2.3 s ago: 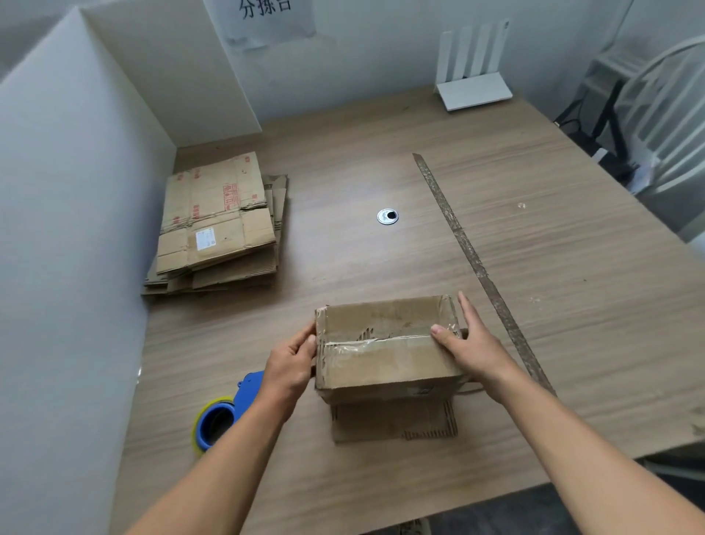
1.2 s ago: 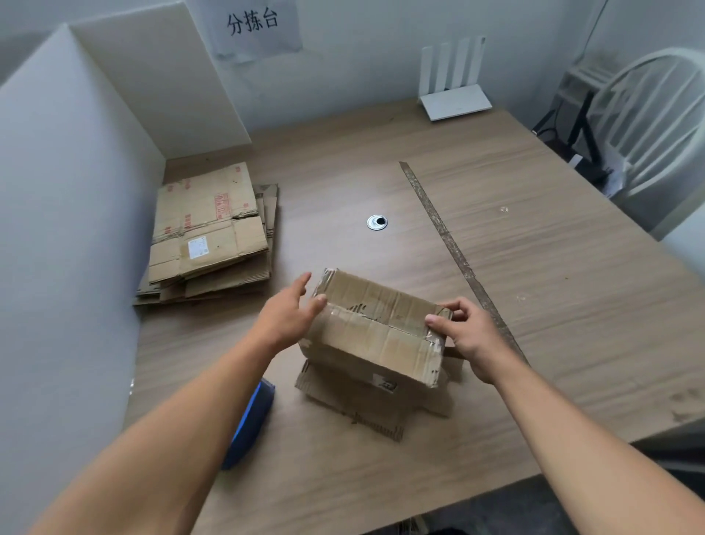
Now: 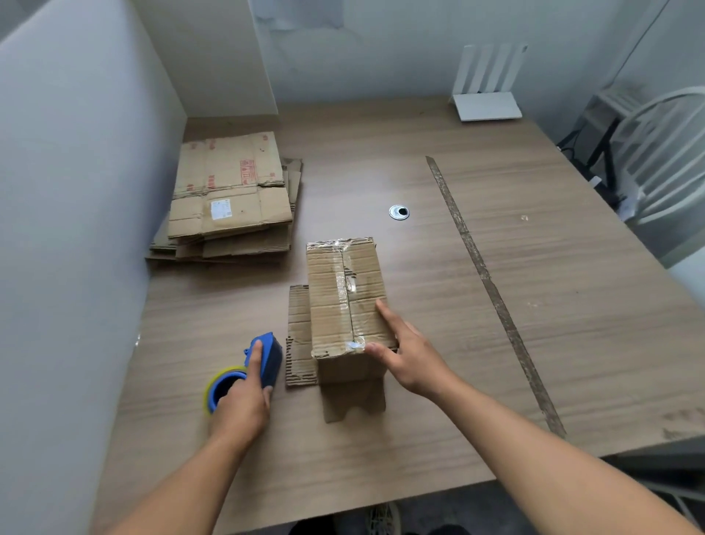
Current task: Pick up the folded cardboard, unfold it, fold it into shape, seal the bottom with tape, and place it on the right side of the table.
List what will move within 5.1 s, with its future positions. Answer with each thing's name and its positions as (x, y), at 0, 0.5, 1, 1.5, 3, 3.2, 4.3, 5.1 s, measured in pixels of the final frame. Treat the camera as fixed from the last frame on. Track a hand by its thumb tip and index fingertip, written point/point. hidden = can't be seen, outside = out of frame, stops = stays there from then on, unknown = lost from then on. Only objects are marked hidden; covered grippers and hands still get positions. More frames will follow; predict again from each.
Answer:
small brown cardboard box: (347, 320) (352, 316) (369, 306) stops
blue tape dispenser: (245, 375) (263, 345) (337, 356) (363, 357) (269, 350) (278, 350) (290, 355) (289, 348)
left hand: (265, 384)/(249, 339) (268, 363)/(256, 303) (305, 382)/(325, 326) (318, 388)/(341, 331) (262, 354)/(292, 345) (268, 354)/(297, 345) (275, 354)/(305, 340) (277, 352)/(307, 338)
right hand: (365, 344)/(377, 299) (374, 325)/(377, 295) (352, 321)/(340, 318) (374, 328)/(370, 332) (414, 347)/(424, 363) (401, 354)/(401, 374) (387, 366)/(395, 362) (382, 378)/(394, 365)

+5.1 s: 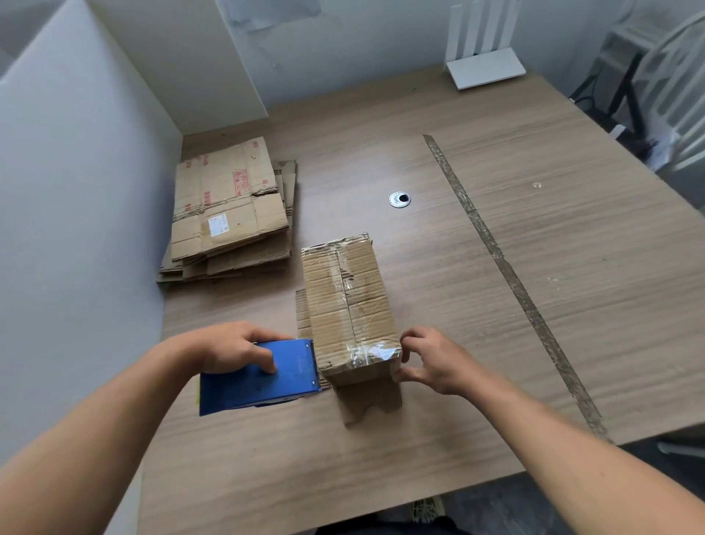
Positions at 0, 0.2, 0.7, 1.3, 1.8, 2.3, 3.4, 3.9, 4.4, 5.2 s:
small brown cardboard box: (350, 320) (350, 320) (350, 320) (348, 315) (346, 314) (337, 320) (304, 316) (305, 323) (292, 335) (333, 315)
blue tape dispenser: (259, 377) (259, 377) (259, 378) (259, 377) (259, 376) (259, 381) (252, 385) (274, 386) (258, 388) (256, 397)
left hand: (274, 368)/(305, 349) (273, 368)/(305, 350) (275, 368)/(307, 347) (274, 368)/(305, 348) (274, 369)/(306, 347) (276, 371)/(307, 348) (268, 375)/(291, 359) (302, 352)/(298, 347) (284, 390)/(273, 350) (339, 366)/(335, 326)
right hand: (391, 378)/(404, 362) (388, 372)/(402, 363) (416, 344)/(418, 343) (390, 342)/(383, 312) (391, 352)/(387, 316) (365, 369)/(340, 328) (350, 352)/(339, 323) (350, 355)/(333, 323) (352, 338)/(352, 292) (381, 347)/(391, 299)

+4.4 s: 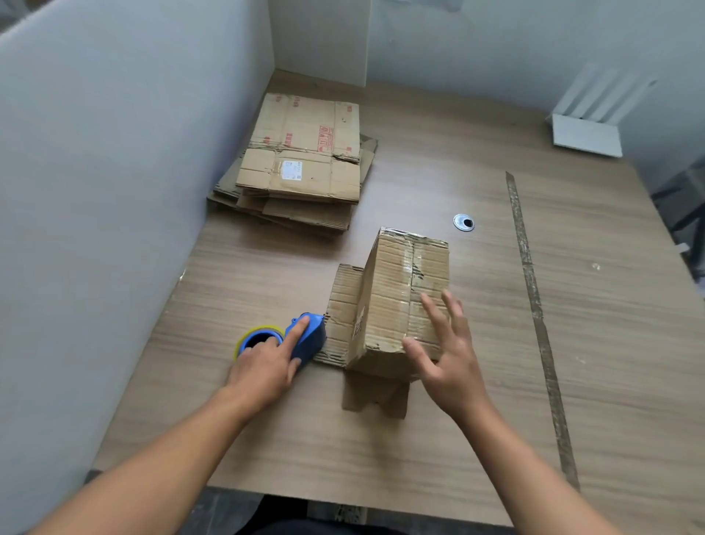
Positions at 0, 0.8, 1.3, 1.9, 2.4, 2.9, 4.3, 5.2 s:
small brown cardboard box: (394, 318) (407, 314) (406, 315) (410, 314) (417, 321) (412, 348) (441, 363) (453, 365)
left hand: (302, 355)/(306, 313) (364, 355)/(381, 318) (360, 356)/(382, 319) (384, 343)/(368, 303) (383, 334)/(383, 298) (363, 319)/(348, 306) (383, 317)/(380, 338) (398, 341)/(383, 321)
right hand: (405, 338)/(420, 294) (423, 357)/(445, 315) (418, 361)/(420, 327) (413, 349)/(447, 310) (472, 320)/(488, 301) (446, 317)/(473, 294) (493, 335)/(499, 318) (505, 410)/(521, 388)

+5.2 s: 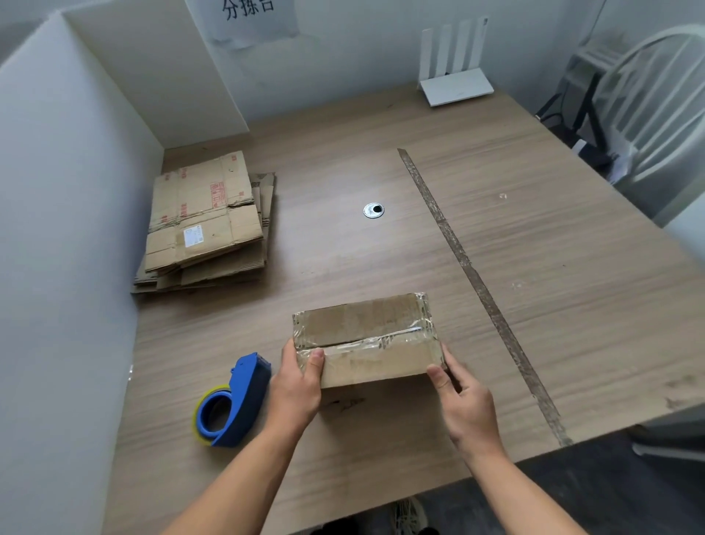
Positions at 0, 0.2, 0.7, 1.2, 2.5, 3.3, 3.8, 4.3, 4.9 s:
small brown cardboard box: (368, 346) (370, 344) (373, 342) (356, 313) (358, 348) (360, 342) (370, 341) (364, 349) (366, 343)
left hand: (318, 347)/(305, 335) (322, 347)/(311, 342) (334, 335)/(312, 334) (289, 320)/(286, 315) (321, 371)/(325, 337) (296, 351)/(264, 310) (312, 364)/(321, 330) (317, 368)/(298, 312) (312, 360)/(312, 324)
right hand: (426, 366)/(439, 338) (435, 351)/(445, 340) (417, 315)/(437, 295) (428, 278)/(412, 290) (399, 321)/(394, 283) (391, 328)/(396, 264) (398, 272)/(413, 259) (393, 337)/(414, 261) (426, 313)/(416, 262)

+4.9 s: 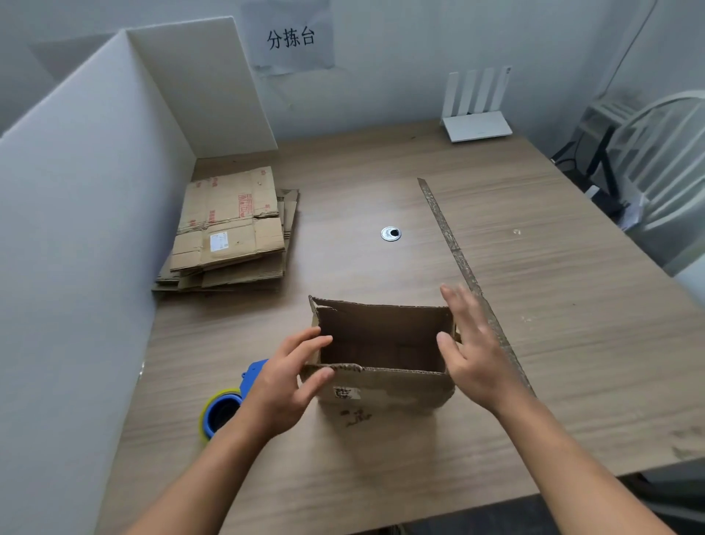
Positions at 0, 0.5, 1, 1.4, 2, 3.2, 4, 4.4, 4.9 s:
small brown cardboard box: (382, 359) (379, 360) (379, 351) (418, 303) (567, 226) (552, 152) (547, 145) stops
left hand: (330, 370)/(331, 335) (323, 375)/(306, 334) (332, 375)/(320, 359) (355, 321)/(345, 285) (453, 250)/(455, 227) (517, 177)/(511, 169) (504, 183)/(496, 171) (425, 266)/(409, 243) (226, 420)/(207, 387)
right hand: (441, 335)/(436, 286) (493, 349)/(502, 322) (416, 393)/(445, 342) (448, 334)/(487, 302) (601, 254)/(656, 228) (574, 163)/(588, 151) (562, 187)/(559, 188) (477, 244)/(471, 236) (304, 327)/(304, 307)

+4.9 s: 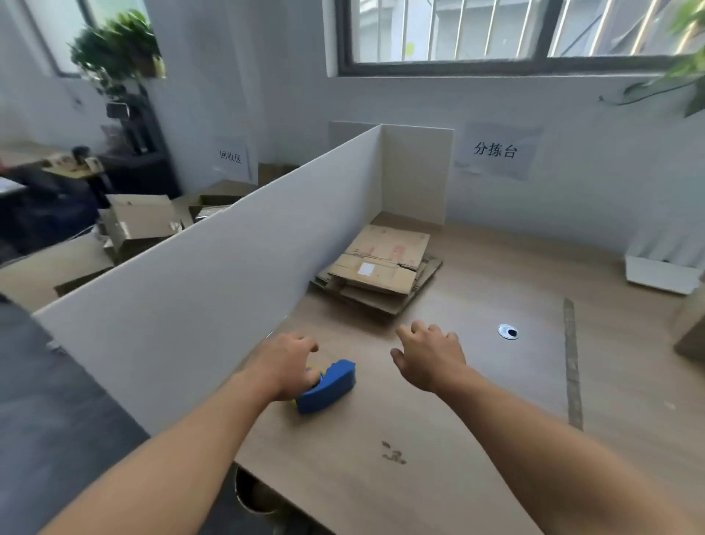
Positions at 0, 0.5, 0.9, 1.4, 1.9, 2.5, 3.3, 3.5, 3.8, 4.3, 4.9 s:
cardboard box with red print: (380, 258) (380, 258) (394, 272) (410, 270) (487, 269) (486, 368) (426, 437) (425, 429) (415, 427) (425, 423) (422, 411)
left hand: (318, 366)/(317, 343) (329, 291)/(330, 282) (333, 277)/(335, 274) (338, 258)/(342, 248) (387, 249)/(377, 228) (403, 303)/(396, 292) (372, 359)/(370, 345) (373, 353)/(376, 331) (367, 368)/(371, 354) (370, 405)/(382, 356) (377, 397)/(377, 345)
right hand: (393, 343)/(400, 332) (389, 296)/(396, 292) (367, 287)/(372, 278) (389, 266)/(385, 252) (525, 267)/(517, 262) (622, 397)/(596, 387) (551, 415)/(528, 400) (519, 400)/(510, 387) (477, 414)/(479, 410) (483, 407)/(509, 381) (489, 385)/(494, 373)

